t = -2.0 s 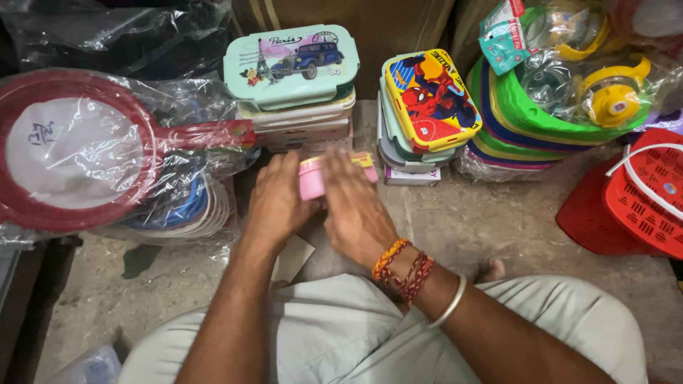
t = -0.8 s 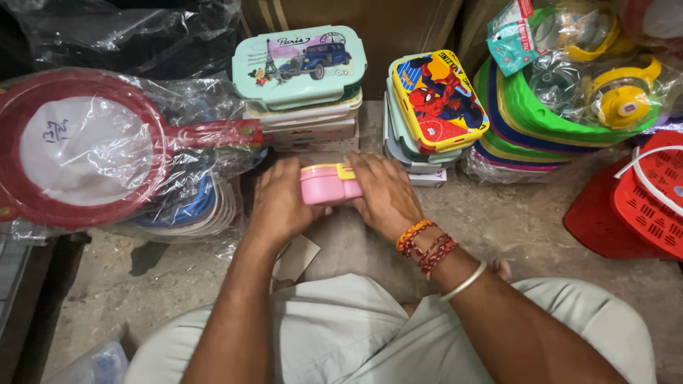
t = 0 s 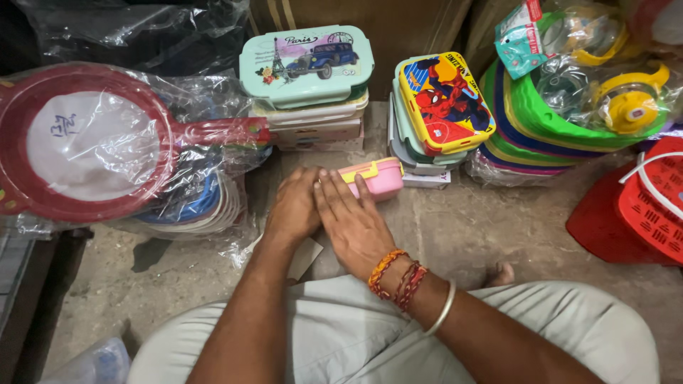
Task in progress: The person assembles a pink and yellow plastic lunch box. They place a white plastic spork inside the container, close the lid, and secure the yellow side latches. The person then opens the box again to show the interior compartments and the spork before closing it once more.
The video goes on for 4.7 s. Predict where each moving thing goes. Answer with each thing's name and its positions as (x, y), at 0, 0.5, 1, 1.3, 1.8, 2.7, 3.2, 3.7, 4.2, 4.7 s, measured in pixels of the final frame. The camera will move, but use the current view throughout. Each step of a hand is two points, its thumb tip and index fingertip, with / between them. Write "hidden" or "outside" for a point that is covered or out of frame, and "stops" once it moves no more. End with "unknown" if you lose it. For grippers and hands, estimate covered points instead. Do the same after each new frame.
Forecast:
pink and yellow lunch box: (360, 181) (355, 183) (346, 180) (347, 179) (348, 167) (338, 187) (337, 194) (334, 197) (336, 199) (343, 194)
left hand: (325, 187)/(325, 166) (323, 189)/(322, 174) (326, 208)/(316, 171) (334, 191)/(333, 154) (329, 184)/(314, 165) (349, 220)/(347, 193) (307, 203)/(284, 186) (305, 202)/(277, 191) (314, 199)/(291, 214) (331, 214)/(327, 226)
right hand: (334, 221)/(322, 181) (333, 225)/(320, 185) (366, 192)/(385, 138) (357, 195)/(339, 160) (341, 207)/(328, 162) (372, 190)/(385, 164) (373, 204)/(387, 177) (367, 213)/(380, 177) (363, 194)/(384, 164) (359, 217)/(375, 181)

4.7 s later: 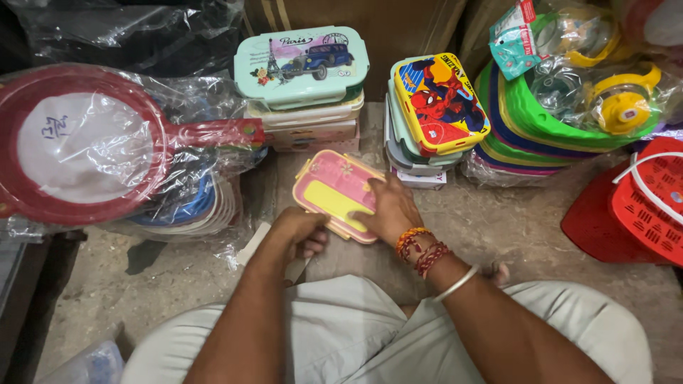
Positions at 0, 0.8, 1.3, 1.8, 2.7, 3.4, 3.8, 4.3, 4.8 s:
left hand: (328, 216)/(325, 228) (311, 203)/(289, 180) (296, 202)/(302, 176) (311, 230)/(304, 175) (312, 210)/(301, 188) (313, 191)/(296, 201) (312, 193)/(296, 202) (315, 208)/(300, 197) (318, 200)/(302, 197)
right hand: (357, 219)/(372, 183) (355, 218)/(352, 204) (350, 214)/(352, 209) (353, 221)/(351, 199) (359, 201)/(356, 194) (354, 183)/(362, 178) (363, 190)/(364, 171) (348, 225)/(352, 220) (343, 224)/(359, 218)

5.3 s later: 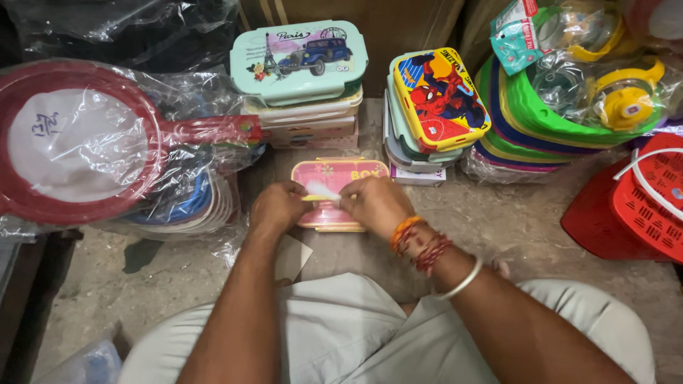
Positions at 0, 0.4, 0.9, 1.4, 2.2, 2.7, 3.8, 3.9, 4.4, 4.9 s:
white plastic spork: (334, 196) (339, 186) (321, 182) (339, 161) (358, 172) (325, 155) (344, 150) stops
left hand: (316, 205)/(301, 194) (331, 173)/(328, 157) (277, 140)/(305, 156) (316, 166)/(323, 163) (321, 155)/(334, 166) (295, 147)/(297, 149) (336, 157)/(345, 155) (334, 161)/(335, 142) (336, 159)/(338, 140) (333, 157)/(336, 147)
right hand: (341, 204)/(345, 200) (337, 195)/(340, 193) (346, 198)/(343, 193) (358, 157)/(364, 143) (357, 157)/(347, 165) (353, 167)/(348, 162) (355, 154)/(352, 157) stops

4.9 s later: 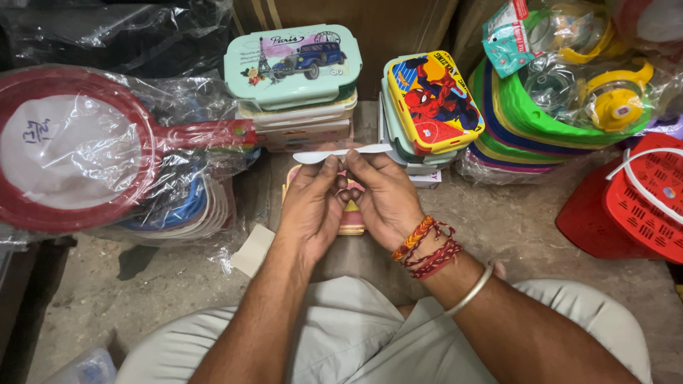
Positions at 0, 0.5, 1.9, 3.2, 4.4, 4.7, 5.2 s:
white plastic spork: (341, 153) (348, 155) (345, 158) (339, 161) (326, 169) (341, 173) (346, 183)
left hand: (331, 160)/(335, 150) (339, 165)/(343, 155) (331, 161)/(340, 159) (309, 155)/(316, 155) (295, 156)/(307, 158) (300, 163)/(308, 170) (309, 213)/(308, 198)
right hand: (356, 155)/(348, 155) (362, 151)/(355, 157) (368, 141)/(356, 152) (351, 164)/(351, 157) (353, 178)/(353, 162) (356, 183)/(357, 171) (369, 188)/(362, 180)

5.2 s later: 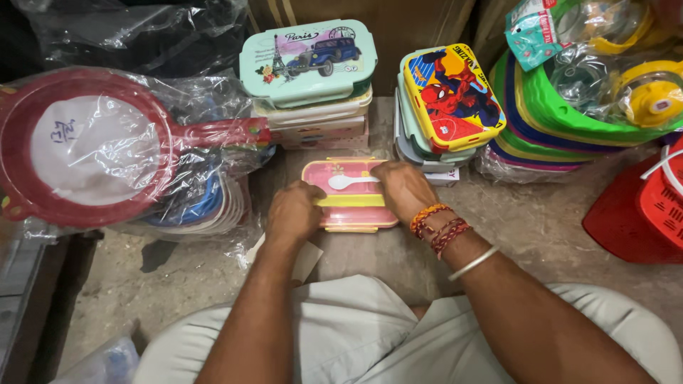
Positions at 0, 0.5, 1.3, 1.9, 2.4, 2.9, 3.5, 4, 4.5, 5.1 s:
white plastic spork: (360, 180) (356, 185) (357, 182) hidden hidden hidden hidden (355, 185) (358, 181) (364, 208)
left hand: (322, 211)/(321, 195) (320, 197)/(319, 190) (318, 192)/(311, 186) (318, 195)/(310, 185) (321, 194)/(313, 185) (319, 194)/(312, 186) (320, 195)/(312, 186) (312, 204)/(312, 197) (333, 205)/(331, 206) (331, 195)/(323, 194)
right hand: (382, 186)/(376, 177) (377, 183)/(371, 178) (330, 232)/(323, 217) (360, 225)/(361, 221) (358, 233)/(351, 199) (319, 243)/(306, 226) (339, 240)/(326, 204) (387, 185)/(381, 181) (378, 187)/(377, 181) (393, 208)/(386, 199)

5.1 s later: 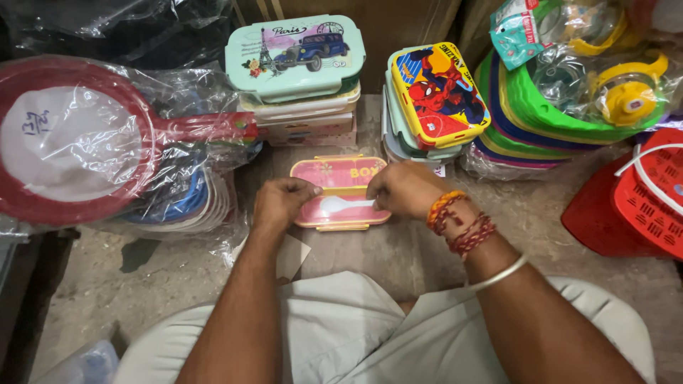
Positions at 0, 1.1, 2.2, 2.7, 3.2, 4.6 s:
left hand: (319, 191)/(310, 190) (316, 190)/(312, 191) (326, 214)/(285, 175) (325, 214)/(286, 175) (314, 207)/(283, 184) (283, 194)/(281, 192)
right hand: (380, 203)/(373, 195) (379, 192)/(365, 183) (361, 213)/(363, 209) (361, 210)/(361, 209) (336, 222)/(331, 196) (386, 194)/(382, 194)

